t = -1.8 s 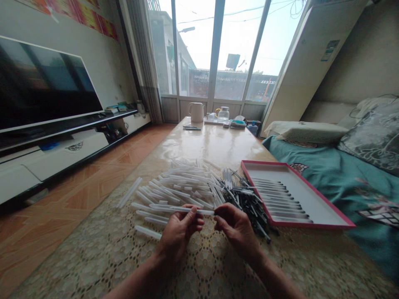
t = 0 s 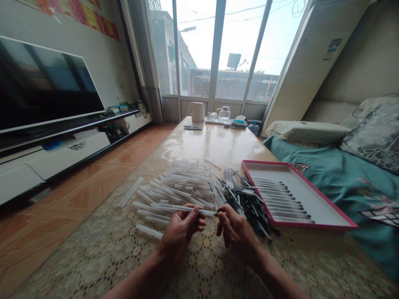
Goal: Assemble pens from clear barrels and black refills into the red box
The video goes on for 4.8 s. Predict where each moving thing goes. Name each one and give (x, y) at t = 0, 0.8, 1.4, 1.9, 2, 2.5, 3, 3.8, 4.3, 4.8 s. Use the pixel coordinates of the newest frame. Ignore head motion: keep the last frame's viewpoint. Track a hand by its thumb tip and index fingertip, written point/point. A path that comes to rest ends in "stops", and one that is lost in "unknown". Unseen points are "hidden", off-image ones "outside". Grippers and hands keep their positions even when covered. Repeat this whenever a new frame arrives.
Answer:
clear pen barrel: (196, 211) (196, 211) (197, 213) (196, 215) (199, 218) (212, 207) (213, 206) (211, 207) (211, 208) (212, 215)
left hand: (201, 209)/(201, 210) (201, 209)/(201, 210) (201, 210)/(202, 212) (209, 217)/(209, 220) (211, 219)/(209, 221) (162, 203)/(165, 202) (168, 205)/(172, 205) (176, 208)/(179, 208) (179, 210)/(181, 209) (191, 203)/(190, 205)
right hand: (218, 215)/(217, 223) (218, 216)/(216, 220) (217, 216)/(219, 229) (213, 221)/(210, 216) (212, 224)/(207, 219) (220, 216)/(216, 217) (223, 216)/(220, 215) (222, 218)/(220, 218) (222, 218)/(219, 218) (224, 223)/(220, 223)

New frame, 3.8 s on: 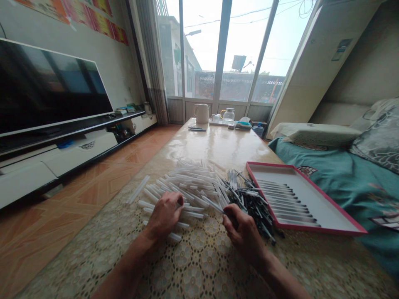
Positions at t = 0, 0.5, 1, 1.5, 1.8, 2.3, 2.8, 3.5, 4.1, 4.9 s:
clear pen barrel: (216, 206) (216, 207) (217, 212) (214, 212) (212, 213) (214, 215) (223, 205) (263, 172) (266, 180) (266, 180)
left hand: (181, 206)/(184, 206) (184, 208)/(186, 208) (195, 201)/(194, 204) (200, 206)/(196, 208) (203, 207)/(200, 211) (207, 210)/(206, 212) (203, 205)/(202, 197) (201, 204)/(201, 200) (197, 202)/(198, 199) (201, 203)/(201, 206)
right hand: (226, 217)/(224, 217) (226, 218)/(223, 218) (228, 222)/(223, 222) (227, 222)/(224, 224) (222, 219)/(224, 223) (223, 221)/(226, 231) (228, 211)/(228, 219) (272, 176)/(269, 175) (274, 176)/(268, 176) (222, 202)/(220, 202)

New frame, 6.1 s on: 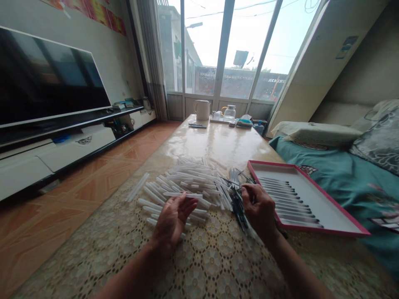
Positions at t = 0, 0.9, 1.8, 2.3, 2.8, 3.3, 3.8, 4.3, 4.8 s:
clear pen barrel: (185, 195) (183, 194) (186, 196) (186, 196) (186, 197) (191, 199) stops
black pen refill: (236, 184) (214, 197) hidden hidden hidden hidden hidden hidden hidden
left hand: (186, 196)/(187, 195) (186, 195)/(186, 194) (188, 198)/(187, 195) (188, 199)/(187, 195) (189, 198)/(187, 196) (194, 200)/(192, 197) (198, 201)/(195, 199) (202, 203)/(200, 204) (200, 202)/(197, 201)
right hand: (244, 190)/(241, 190) (229, 201)/(226, 203) (216, 207)/(204, 199) (224, 206)/(221, 204) (225, 214)/(218, 220) (216, 208)/(216, 205) (216, 208)/(216, 206) (219, 204)/(220, 214) (219, 207)/(217, 209)

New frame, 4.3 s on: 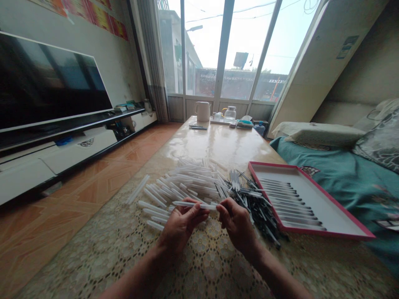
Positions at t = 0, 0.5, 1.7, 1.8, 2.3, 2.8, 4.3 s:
right hand: (219, 207)/(220, 216) (219, 210)/(217, 211) (218, 209)/(216, 209) (218, 209)/(216, 212) (220, 207)/(219, 221) (219, 208)/(218, 215) (217, 209)/(219, 222)

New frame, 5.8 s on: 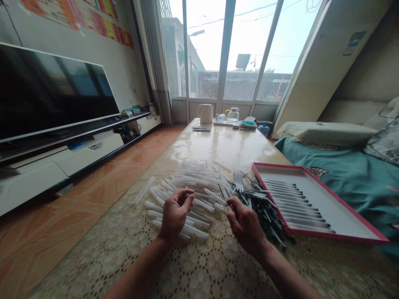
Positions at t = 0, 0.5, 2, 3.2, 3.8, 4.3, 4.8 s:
clear pen barrel: (218, 200) (213, 204) (217, 207) (273, 174) (276, 179) stops
left hand: (196, 196)/(195, 193) (190, 190)/(191, 193) (201, 199)/(203, 193) (199, 200)/(199, 193) (199, 199)/(199, 193) (198, 199)/(199, 197) (202, 201)/(201, 205)
right hand: (228, 207)/(225, 208) (224, 210)/(225, 216) (222, 210)/(225, 222) (280, 177)/(275, 179) (282, 180)/(282, 177) (239, 197)/(236, 197) (219, 205)/(218, 207)

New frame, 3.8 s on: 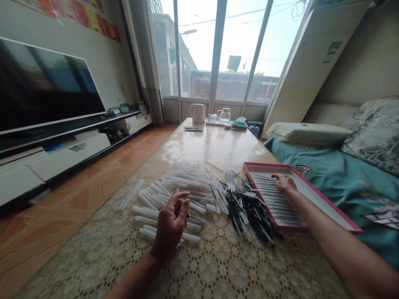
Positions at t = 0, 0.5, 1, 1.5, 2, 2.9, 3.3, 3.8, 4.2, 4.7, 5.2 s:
clear pen barrel: hidden hidden (180, 198) (185, 198) (185, 202) (172, 201) (176, 201) (184, 202) stops
black pen refill: hidden hidden hidden hidden hidden (211, 200) (205, 202) (201, 204) hidden hidden hidden
left hand: (190, 202)/(190, 195) (189, 202)/(190, 200) (193, 204)/(192, 208) (188, 200)/(185, 199) (185, 200)/(187, 198) (168, 197)/(171, 199) (175, 199)/(178, 201) (185, 202)/(186, 200) (183, 202)/(182, 199) stops
right hand: (271, 178)/(271, 176) (230, 197)/(228, 198) (211, 207)/(210, 209) (226, 197)/(224, 198) (238, 204)/(242, 204) (232, 199)/(230, 200) (226, 202)/(225, 203) (220, 204)/(214, 202) (214, 210)/(209, 209) (220, 210)/(220, 210) (249, 200)/(245, 199)

